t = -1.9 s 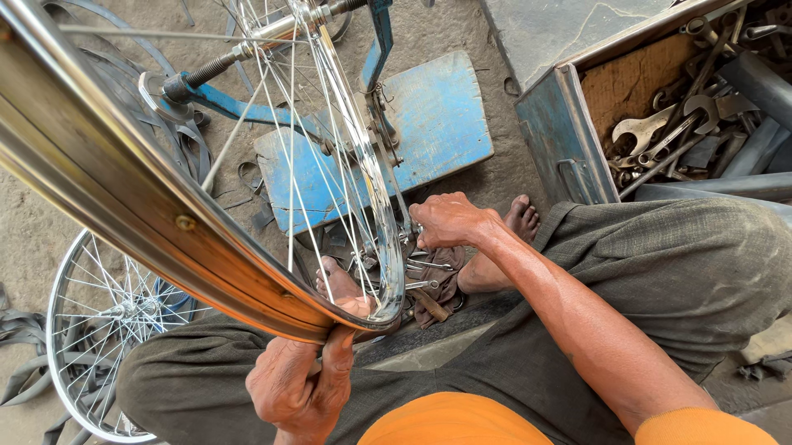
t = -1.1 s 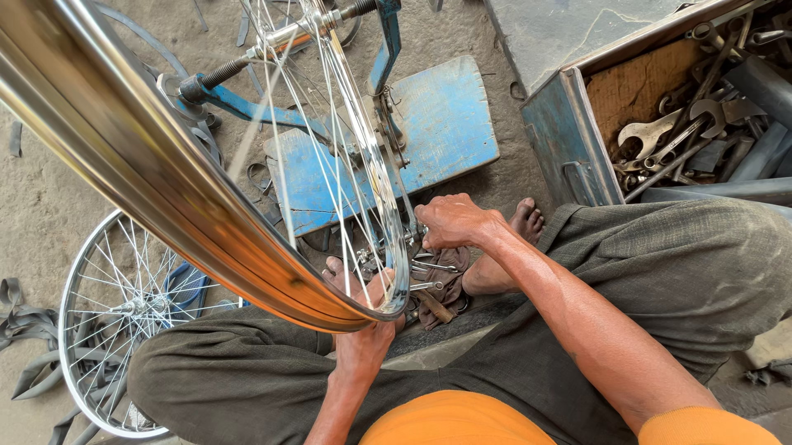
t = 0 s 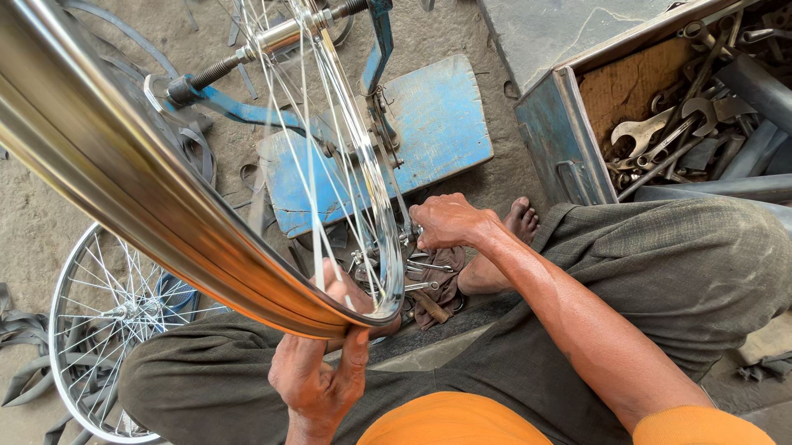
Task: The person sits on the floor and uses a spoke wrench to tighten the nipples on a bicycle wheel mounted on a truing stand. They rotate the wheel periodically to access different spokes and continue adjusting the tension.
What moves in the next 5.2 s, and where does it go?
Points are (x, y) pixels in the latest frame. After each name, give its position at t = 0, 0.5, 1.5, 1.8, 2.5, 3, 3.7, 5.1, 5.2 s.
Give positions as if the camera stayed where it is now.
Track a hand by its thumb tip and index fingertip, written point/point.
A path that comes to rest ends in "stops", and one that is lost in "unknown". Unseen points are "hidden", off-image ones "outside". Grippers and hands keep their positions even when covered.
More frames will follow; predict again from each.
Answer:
left hand: (361, 316)/(334, 282) (376, 310)/(354, 278) (380, 311)/(376, 294) (370, 321)/(357, 303) (363, 323)/(360, 309) (390, 307)/(382, 289) (372, 320)/(367, 302) (359, 322)/(345, 305) (358, 322)/(347, 305)

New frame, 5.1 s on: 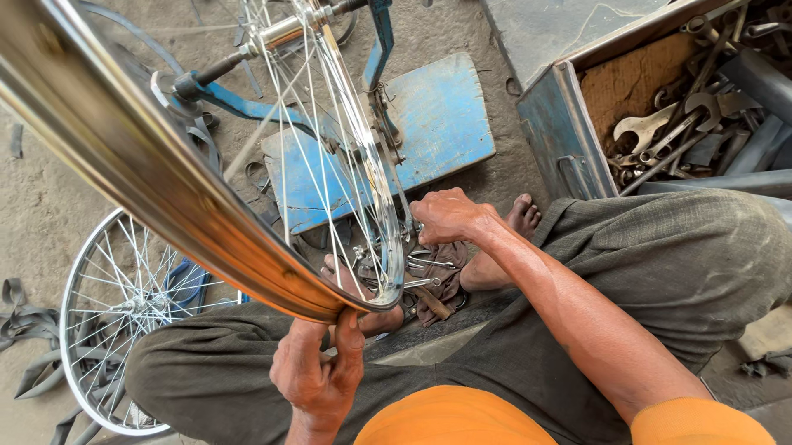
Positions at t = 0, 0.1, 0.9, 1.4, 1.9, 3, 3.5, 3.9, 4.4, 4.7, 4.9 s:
round metal spoke wrench: hidden hidden hidden hidden hidden (373, 220) (370, 218) (367, 218) (372, 207) stops
left hand: (355, 313)/(340, 298) (354, 314)/(343, 297) (378, 307)/(369, 292) (372, 306)/(367, 289) (385, 304)/(380, 286) (328, 182)/(326, 169) (353, 194)/(363, 187) (350, 190)/(364, 187) (355, 200)/(367, 202) stops
right hand: (428, 236)/(429, 222) (428, 238)/(431, 224) (425, 240)/(429, 224) (425, 238)/(429, 225) (427, 238)/(430, 226) (376, 217)/(366, 202) (378, 209)/(365, 199) (377, 211)/(365, 198) (383, 195)/(374, 189) stops

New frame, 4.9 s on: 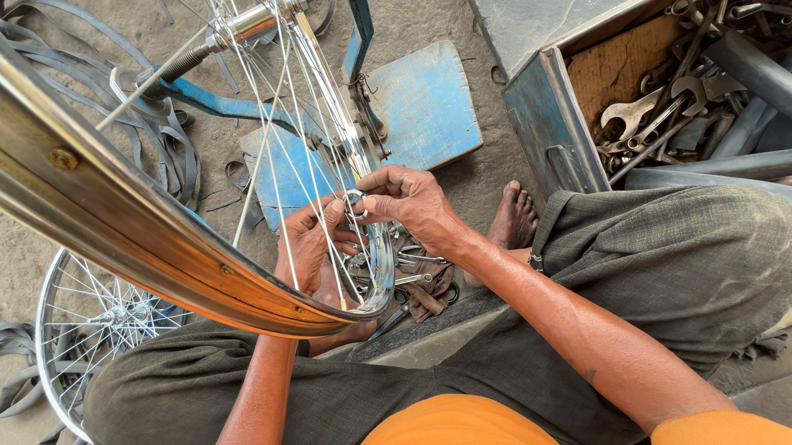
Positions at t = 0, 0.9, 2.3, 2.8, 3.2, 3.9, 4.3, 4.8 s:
round metal spoke wrench: (355, 205) (351, 214) (353, 224) (364, 239) (367, 234) (385, 186) (384, 185) (376, 209)
left hand: (337, 204)/(350, 200) (334, 202)/(347, 196) (355, 231)/(351, 188) (362, 238)/(372, 229) (363, 237)/(377, 228) (365, 254)/(377, 228) (374, 242)/(375, 237) (371, 237)/(379, 231)
right hand: (368, 203)/(360, 188) (361, 222)/(350, 208) (356, 231)/(357, 224) (360, 244)/(373, 233) (366, 224)/(368, 219) (383, 183)/(378, 180) (383, 183)/(382, 179) (380, 208)/(376, 205)

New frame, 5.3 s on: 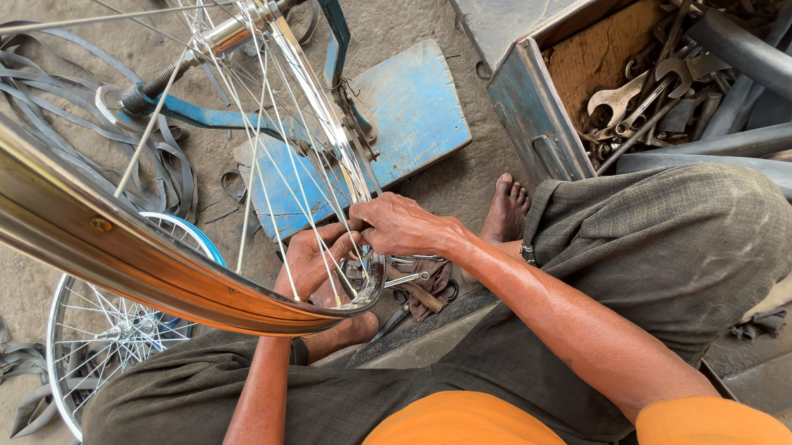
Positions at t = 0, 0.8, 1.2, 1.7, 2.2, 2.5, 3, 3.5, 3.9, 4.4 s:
round metal spoke wrench: (358, 235) hidden hidden hidden hidden hidden hidden (370, 213) (368, 220) (364, 221)
left hand: (354, 237)/(359, 236) (356, 235)/(368, 232) (359, 228)/(369, 218) (357, 239)/(370, 220) (360, 247)/(369, 227) (362, 241)/(366, 222) (361, 239)/(364, 221) (368, 229)/(357, 223) (370, 226)/(359, 226) (358, 219)/(356, 226)
right hand: (368, 235)/(365, 232) (372, 182)/(379, 177) (373, 185)/(376, 180) (376, 183)/(378, 179) (378, 183)/(378, 181) (378, 182)/(379, 180) (380, 184)/(381, 181) (383, 207)/(378, 202) (384, 227)/(378, 219) (373, 234)/(371, 220)

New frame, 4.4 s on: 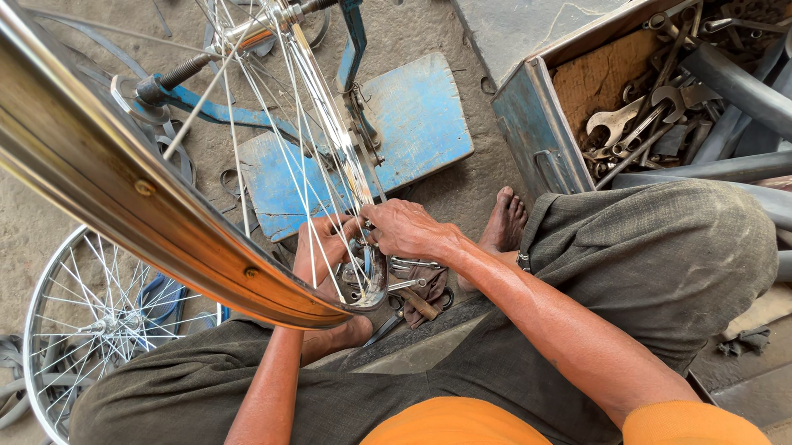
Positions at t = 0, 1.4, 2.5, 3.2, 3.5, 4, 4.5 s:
chrome spoked bicycle wheel: (249, 32) (251, 40) (246, 62) (171, 91) (97, 133) outside (253, 33)
round metal spoke wrench: (366, 225) (402, 179) hidden hidden hidden hidden hidden
left hand: (361, 222)/(357, 230) (355, 175)/(340, 159) (333, 237)/(342, 243) (353, 214)/(376, 224) (342, 217)/(372, 228) (332, 220)/(366, 236) (336, 221)/(367, 240)
right hand: (375, 238)/(373, 225) (399, 185)/(396, 176) (396, 202)/(396, 208) (410, 283)/(395, 269) (316, 310)/(315, 291) (107, 368)/(173, 284) (428, 334)/(414, 317)

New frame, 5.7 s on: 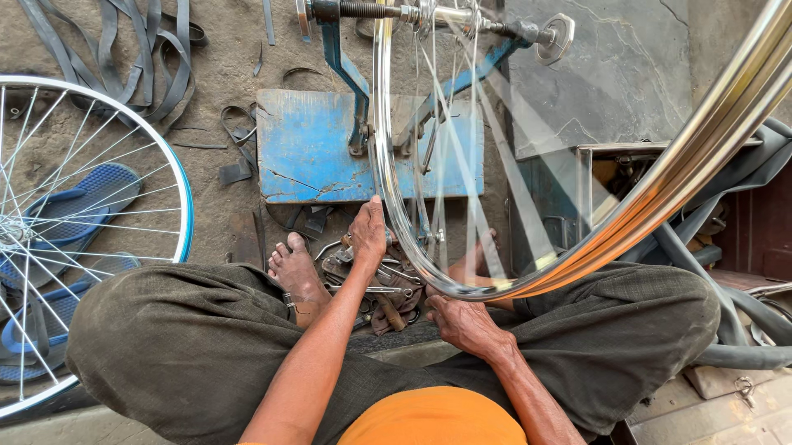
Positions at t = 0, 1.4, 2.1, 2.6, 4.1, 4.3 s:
left hand: (375, 197)/(383, 214) (378, 200)/(371, 194) stops
right hand: (435, 315)/(432, 302) (434, 315)/(434, 302) (437, 316)/(436, 300) (438, 310)/(433, 287) (452, 281)/(446, 263) (457, 276)/(453, 254)

